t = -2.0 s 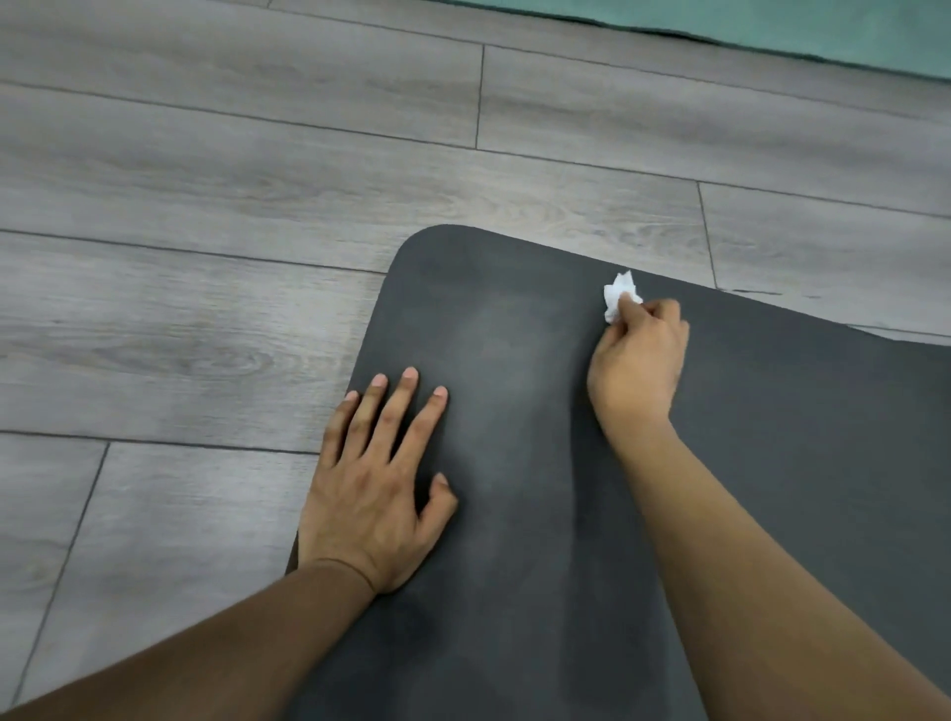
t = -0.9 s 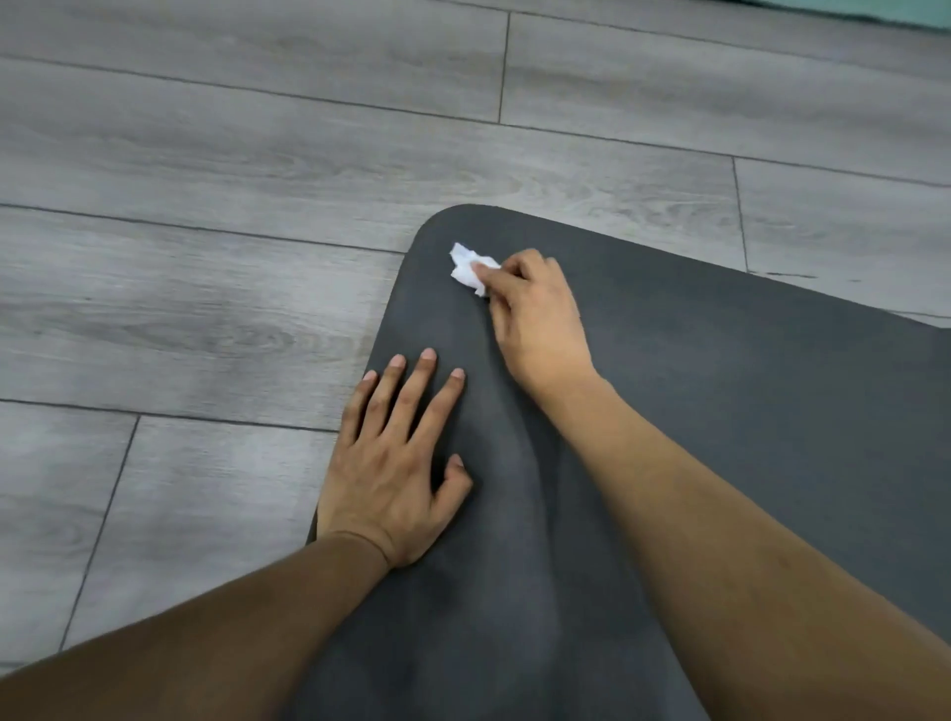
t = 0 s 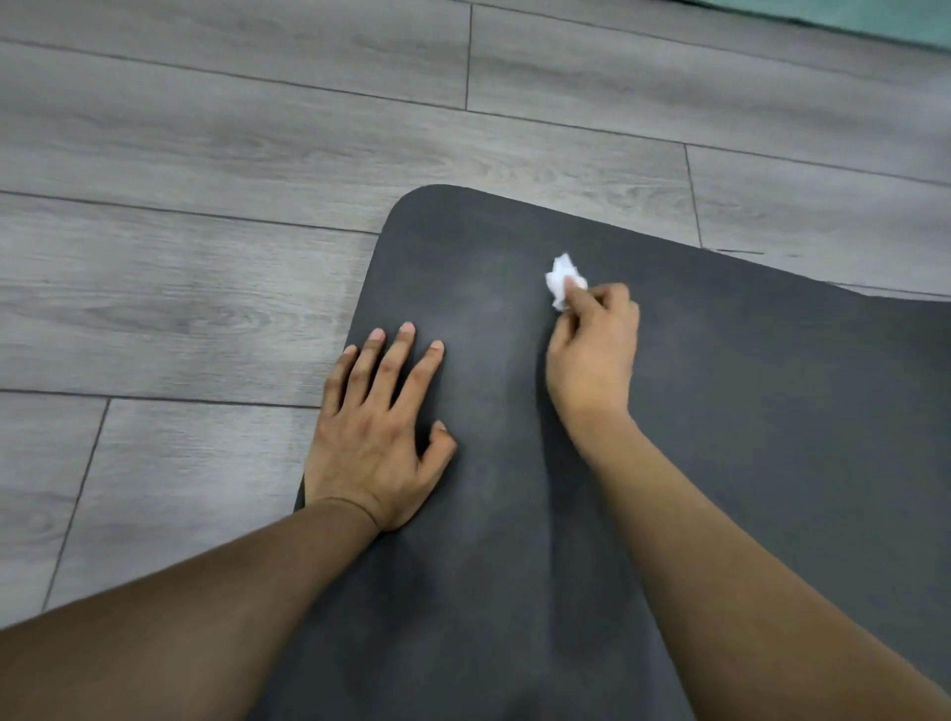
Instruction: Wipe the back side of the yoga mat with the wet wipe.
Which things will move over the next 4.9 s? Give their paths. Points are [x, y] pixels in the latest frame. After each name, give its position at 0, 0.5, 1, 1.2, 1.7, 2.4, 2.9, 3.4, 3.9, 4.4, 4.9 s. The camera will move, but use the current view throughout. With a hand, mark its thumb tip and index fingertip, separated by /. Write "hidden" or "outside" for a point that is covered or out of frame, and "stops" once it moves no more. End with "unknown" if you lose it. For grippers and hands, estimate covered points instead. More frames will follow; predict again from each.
white wet wipe: [565, 281] [483, 325] [484, 323] [433, 317] [610, 347] [635, 334] [485, 317] [373, 371] [540, 383] [653, 447] [635, 440]
left hand: [433, 422]/[426, 344] [430, 435]/[412, 385] [406, 562]/[407, 475] [410, 560]/[411, 472] [406, 561]/[409, 470] [406, 563]/[408, 472] [406, 565]/[410, 472] [404, 562]/[402, 473] [407, 563]/[405, 471] [402, 568]/[394, 488] [389, 719]/[385, 607]
right hand: [563, 328]/[547, 299] [501, 361]/[490, 324] [502, 360]/[490, 325] [437, 351]/[420, 330] [610, 378]/[599, 364] [605, 363]/[599, 337] [499, 351]/[474, 317] [399, 415]/[371, 380] [543, 430]/[515, 374] [650, 497]/[637, 432] [660, 460]/[639, 448]

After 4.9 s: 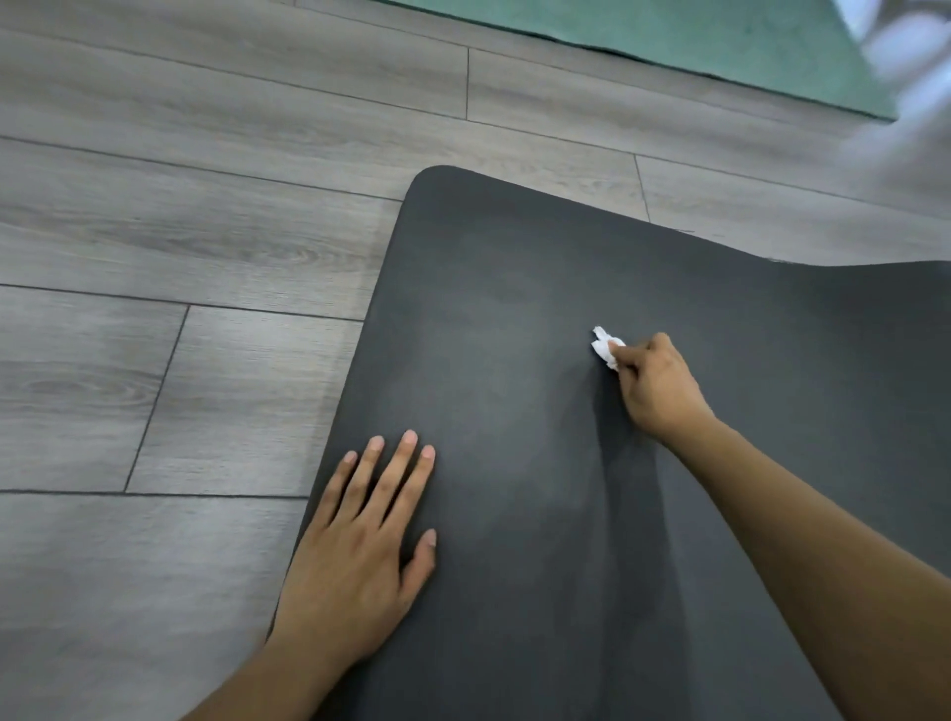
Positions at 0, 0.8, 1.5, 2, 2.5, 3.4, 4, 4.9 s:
white wet wipe: [606, 348] [612, 357] [597, 373] [489, 371] [398, 384] [583, 381] [481, 382] [495, 432]
left hand: [425, 535]/[420, 453] [423, 527]/[420, 448] [422, 527]/[422, 446] [418, 528]/[417, 449] [425, 527]/[413, 454] [419, 530]/[421, 448] [417, 533]/[421, 450] [411, 538]/[408, 472]
right hand: [626, 357]/[610, 357] [621, 382]/[613, 366] [594, 403]/[595, 387] [505, 413]/[505, 378] [417, 425]/[415, 391] [582, 420]/[585, 391] [507, 411]/[494, 392] [512, 469]/[501, 446]

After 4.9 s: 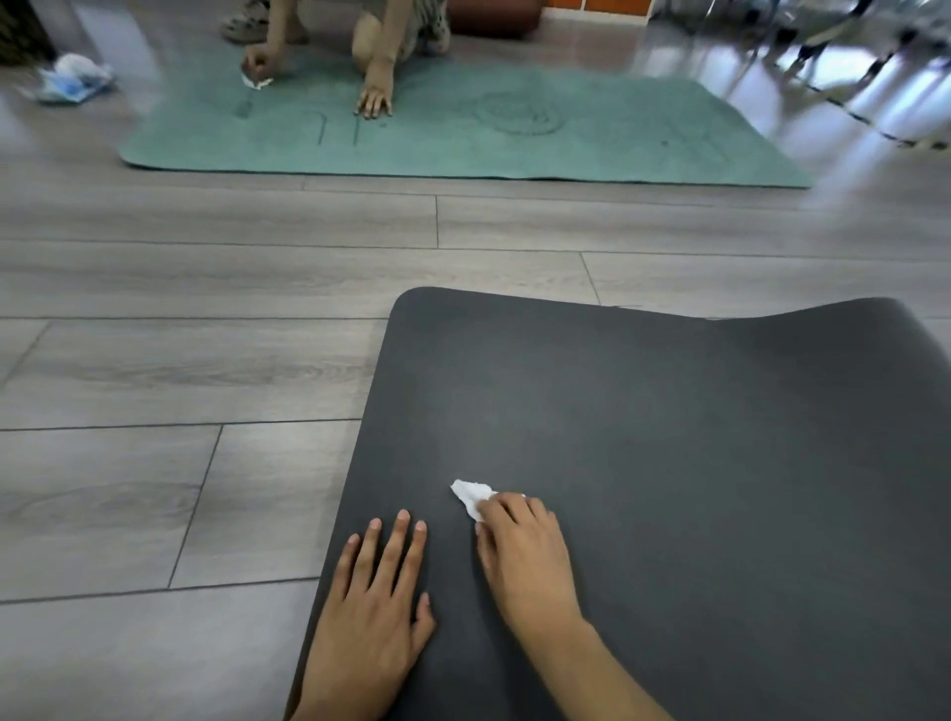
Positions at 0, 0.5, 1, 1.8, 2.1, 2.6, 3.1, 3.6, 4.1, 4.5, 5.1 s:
white wet wipe: [474, 498] [390, 501] [580, 489] [489, 504] [395, 541] [462, 521] [584, 556] [382, 570] [393, 590] [558, 551] [398, 565]
left hand: [409, 605]/[404, 545] [400, 679]/[402, 653] [405, 712]/[397, 624] [401, 677]/[396, 625] [401, 677]/[394, 631] [405, 704]/[399, 624] [403, 706]/[398, 618] [404, 704]/[397, 614] [405, 696]/[395, 613] [405, 689]/[397, 607] [398, 677]/[387, 632]
right hand: [492, 530]/[480, 510] [416, 531]/[396, 499] [590, 525]/[582, 497] [491, 546]/[473, 517] [428, 561]/[408, 538] [475, 557]/[458, 531] [602, 593]/[593, 570] [430, 585]/[413, 565] [417, 623]/[397, 601] [578, 591]/[565, 557] [429, 586]/[406, 560]

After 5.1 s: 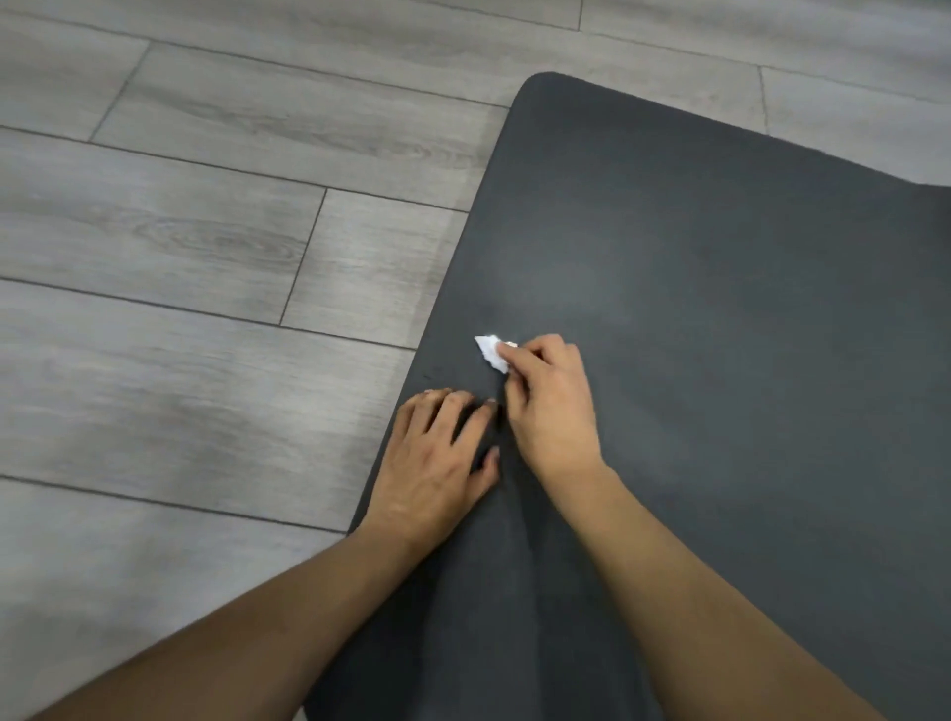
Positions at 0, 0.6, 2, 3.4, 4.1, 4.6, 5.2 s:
white wet wipe: [495, 352] [408, 437] [519, 408] [480, 542] [548, 457] [748, 394] [773, 422]
left hand: [483, 444]/[475, 408] [417, 494]/[420, 468] [390, 479]/[417, 459] [457, 458]/[467, 410] [473, 447]/[476, 408] [524, 392]/[539, 349] [517, 394]/[536, 353]
right hand: [522, 378]/[503, 350] [445, 454]/[424, 443] [553, 441]/[533, 422] [502, 558]/[492, 521] [577, 495]/[565, 463] [766, 419]/[753, 407] [785, 457]/[771, 440]

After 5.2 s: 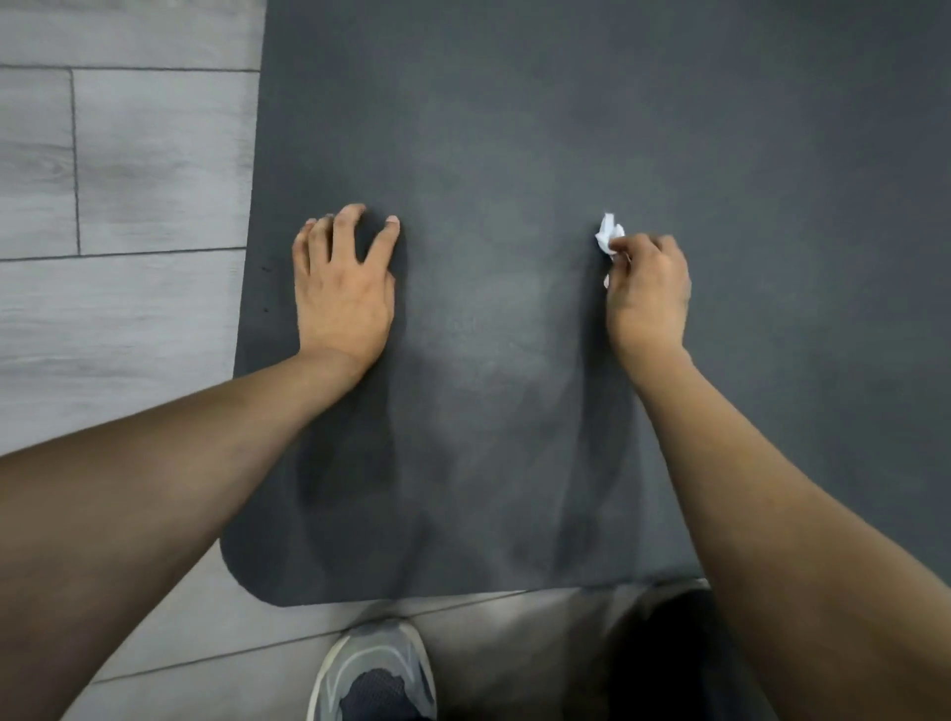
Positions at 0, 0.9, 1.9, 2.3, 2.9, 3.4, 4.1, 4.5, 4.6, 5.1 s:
white wet wipe: [609, 236] [411, 355] [609, 333] [589, 335] [514, 401] [604, 441] [596, 496] [523, 426] [544, 362] [611, 152]
left hand: [369, 268]/[378, 221] [363, 377]/[382, 320] [365, 387]/[382, 325] [362, 387]/[384, 320] [381, 405]/[389, 347] [385, 410]/[390, 348] [405, 429]/[422, 370] [430, 406]/[439, 361] [441, 389]/[445, 349] [513, 226]/[515, 205]
right hand: [620, 266]/[612, 254] [454, 374]/[444, 364] [631, 346]/[623, 337] [599, 361]/[592, 346] [530, 440]/[519, 430] [637, 465]/[629, 449] [601, 523]/[605, 518] [551, 436]/[544, 424] [573, 378]/[564, 365] [637, 159]/[632, 143]

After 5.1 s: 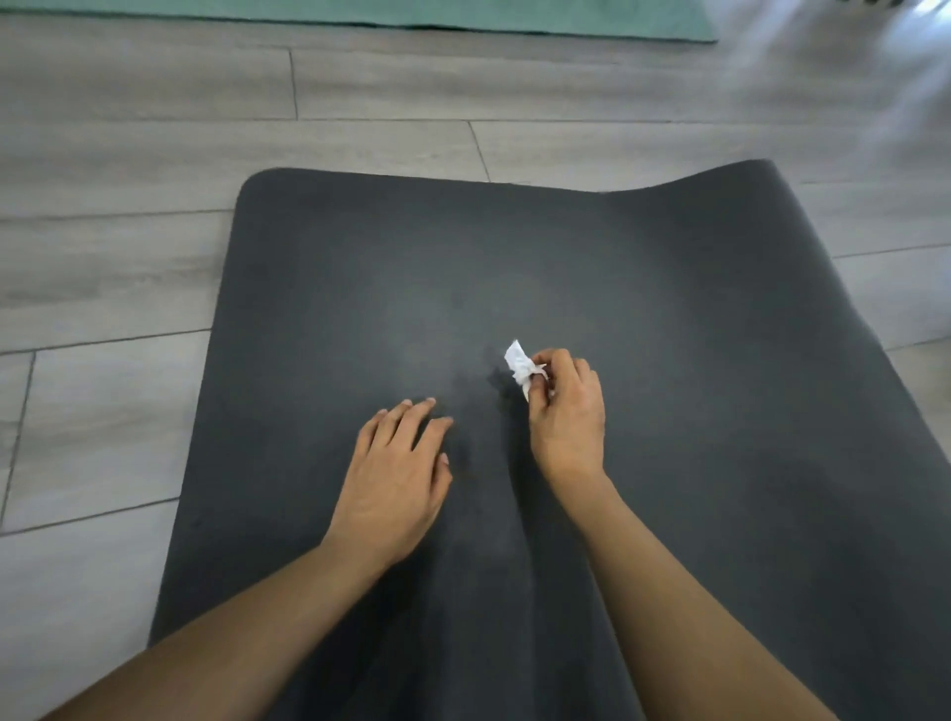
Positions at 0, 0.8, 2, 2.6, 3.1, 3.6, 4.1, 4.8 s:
white wet wipe: [523, 367] [541, 182] [565, 203] [523, 209] [490, 213] [626, 224] [605, 234] [492, 253]
left hand: [441, 448]/[444, 421] [520, 271]/[507, 237] [516, 276]/[503, 239] [516, 274]/[504, 239] [507, 268]/[493, 260] [525, 340]/[505, 293] stops
right hand: [547, 372]/[539, 360] [551, 193]/[544, 180] [603, 216]/[597, 212] [565, 220]/[564, 213] [507, 231]/[504, 229] [616, 246]/[616, 236] [618, 241]/[622, 222] [520, 269]/[515, 265]

